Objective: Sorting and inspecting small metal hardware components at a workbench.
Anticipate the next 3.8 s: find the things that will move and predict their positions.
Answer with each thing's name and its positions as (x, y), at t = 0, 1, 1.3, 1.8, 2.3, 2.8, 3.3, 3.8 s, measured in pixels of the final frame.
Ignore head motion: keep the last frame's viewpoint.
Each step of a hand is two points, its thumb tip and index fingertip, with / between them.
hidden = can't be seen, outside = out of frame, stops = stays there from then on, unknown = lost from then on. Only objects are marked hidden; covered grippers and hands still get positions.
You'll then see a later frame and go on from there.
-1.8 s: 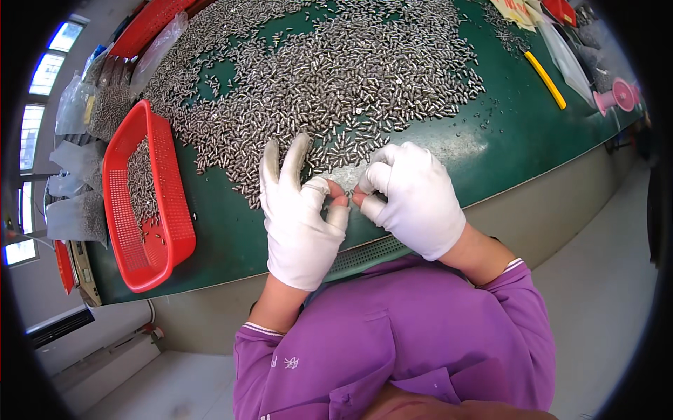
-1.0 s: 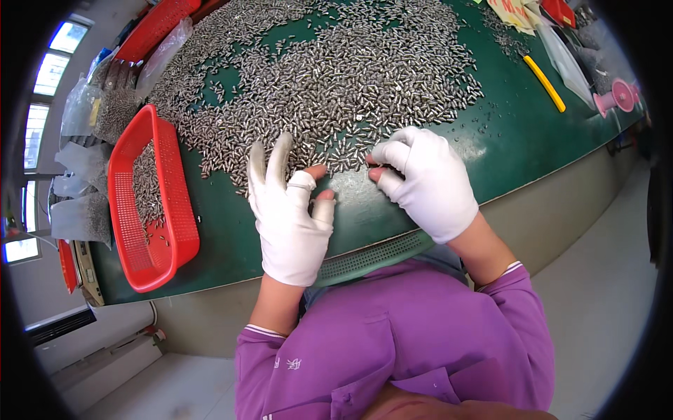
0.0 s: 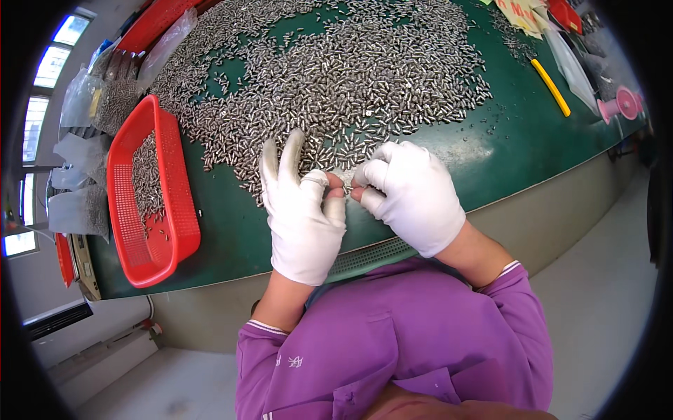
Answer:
small metal pin: (348, 189) (373, 245) hidden hidden hidden hidden hidden hidden
small metal pin: hidden hidden hidden (349, 182) (356, 195) (357, 201) (377, 254) hidden
left hand: (333, 187)/(329, 184) (355, 244)/(348, 236) (333, 188)/(330, 170) (334, 187)/(330, 179) (345, 197)/(333, 190) (349, 207)/(339, 200) (356, 260)/(352, 251) (315, 181)/(317, 169)
right hand: (359, 193)/(365, 183) (383, 242)/(383, 232) (372, 173)/(373, 167) (363, 185)/(366, 179) (367, 195)/(368, 187) (366, 203)/(370, 196) (386, 247)/(385, 237) (365, 167)/(366, 158)

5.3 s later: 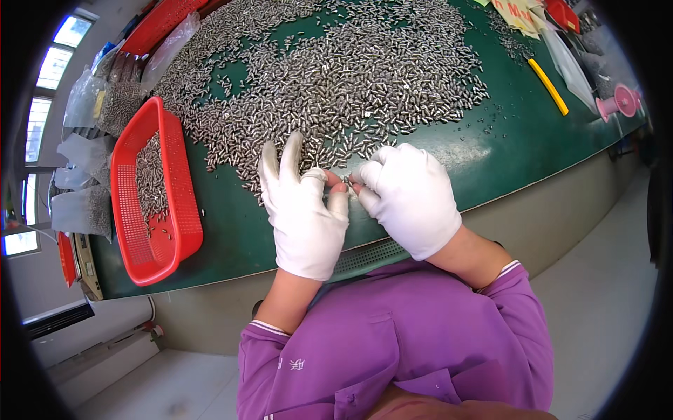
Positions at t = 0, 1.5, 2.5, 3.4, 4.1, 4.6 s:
small metal pin: (347, 183) (375, 242) hidden hidden hidden hidden
left hand: (335, 185)/(327, 182) (351, 242)/(348, 231) (335, 187)/(331, 177) (329, 181)/(322, 176) (334, 187)/(329, 183) (333, 189)/(329, 184)
right hand: (360, 188)/(368, 183) (387, 234)/(388, 224) (363, 180)/(368, 172) (350, 189)/(357, 179) (360, 194)/(368, 186) (361, 190)/(366, 182)

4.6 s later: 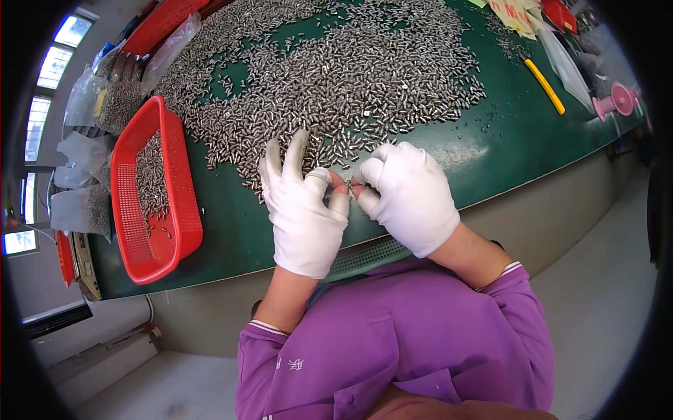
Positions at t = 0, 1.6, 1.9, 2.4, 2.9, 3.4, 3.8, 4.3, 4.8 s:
small metal pin: (349, 185) hidden hidden hidden (355, 183) (350, 188) (350, 189) (350, 190) (357, 200)
left hand: (333, 187)/(328, 182) (337, 189)/(338, 181) (333, 183)/(335, 178) (343, 184)/(341, 178) (342, 189)/(335, 181) (340, 193)/(336, 184) (338, 193)/(334, 185) (339, 193)/(334, 187) (341, 205)/(338, 198)
right hand: (361, 188)/(365, 180) (477, 133)/(479, 130) (385, 154)/(383, 149) (382, 162)/(388, 158) (366, 182)/(369, 174) (360, 189)/(366, 182) (359, 189)/(365, 184) (358, 192)/(365, 184) (362, 205)/(368, 196)

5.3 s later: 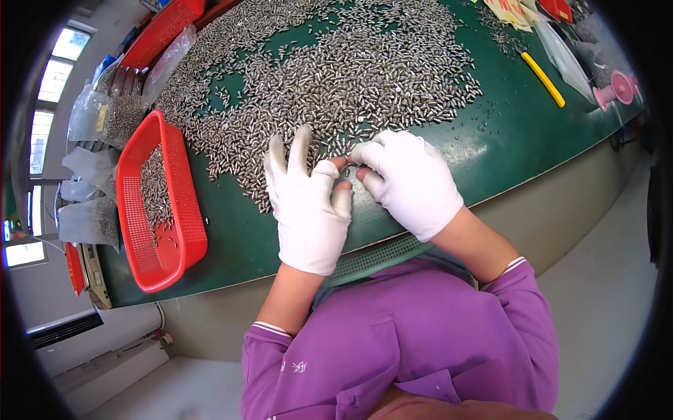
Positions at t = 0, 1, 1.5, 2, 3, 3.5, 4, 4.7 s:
small metal pin: (347, 172) (345, 184) (343, 190) (346, 190) (372, 250) hidden hidden hidden
small metal pin: hidden hidden hidden hidden hidden hidden (324, 180) (343, 187)
left hand: (336, 184)/(333, 168) (334, 193)/(328, 185) (336, 197)/(326, 189) (335, 196)/(328, 190) (355, 245)/(350, 239) (326, 183)/(322, 173) (320, 185)/(312, 180) (333, 191)/(324, 186)
right hand: (360, 173)/(362, 163) (356, 185)/(353, 175) (352, 190)/(358, 182) (353, 191)/(360, 183) (378, 242)/(380, 231) (352, 176)/(353, 166) (352, 183)/(355, 176) (351, 187)/(353, 183)

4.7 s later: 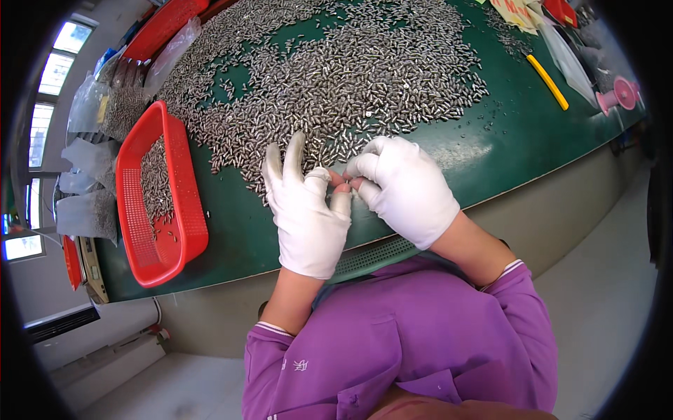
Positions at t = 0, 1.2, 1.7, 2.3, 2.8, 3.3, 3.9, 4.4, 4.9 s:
green plastic mesh basket: (372, 257) (372, 257) (372, 257) (372, 257) (372, 257) (372, 257) (372, 257) (368, 241) (367, 234)
small metal pin: (348, 183) (381, 254) hidden hidden hidden hidden hidden hidden hidden
left hand: (338, 187)/(329, 181) (361, 250)/(354, 241) (323, 175)/(324, 164) (331, 200)/(327, 192) (334, 200)/(329, 193) (336, 203)/(334, 196) (326, 288)/(315, 278) (304, 250)/(289, 244) (303, 251)/(294, 244)
right hand: (356, 183)/(358, 179) (388, 243)/(383, 230) (361, 165)/(359, 156) (360, 198)/(366, 191) (360, 199)/(365, 194) (367, 201)/(368, 195) (425, 276)/(423, 269) (426, 216)/(440, 193) (436, 218)/(442, 201)

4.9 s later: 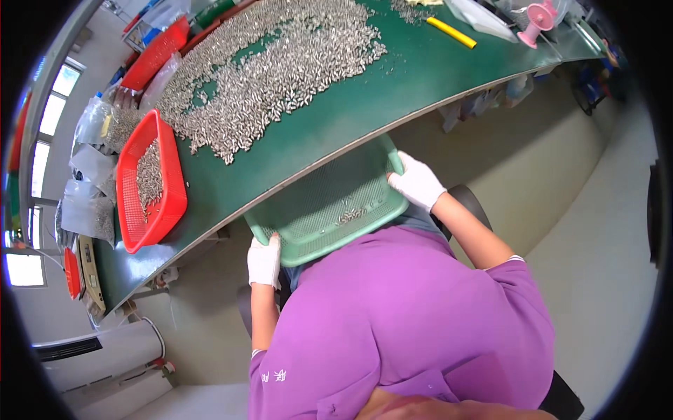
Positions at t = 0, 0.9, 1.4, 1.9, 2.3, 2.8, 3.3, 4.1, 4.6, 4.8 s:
green plastic mesh basket: (328, 205) (320, 206) (333, 209) (338, 212) (343, 216) (368, 194) (381, 184) (355, 203) (339, 203) (339, 203)
left hand: (275, 232)/(269, 231) (271, 237)/(265, 238) (276, 230)/(271, 236) (275, 232)/(270, 232) (280, 236)/(278, 254) (292, 201)/(285, 211) (328, 194)/(313, 187) (295, 196)/(281, 181) (271, 225)/(284, 201) (252, 141)/(237, 114)
right hand: (387, 176)/(392, 163) (381, 178)/(385, 165) (392, 187)/(393, 165) (396, 192)/(395, 167) (400, 188)/(411, 174) (424, 145)/(422, 142) (440, 167)/(437, 159) (396, 185)/(396, 164) (364, 161)/(355, 146) (331, 103)/(316, 86)

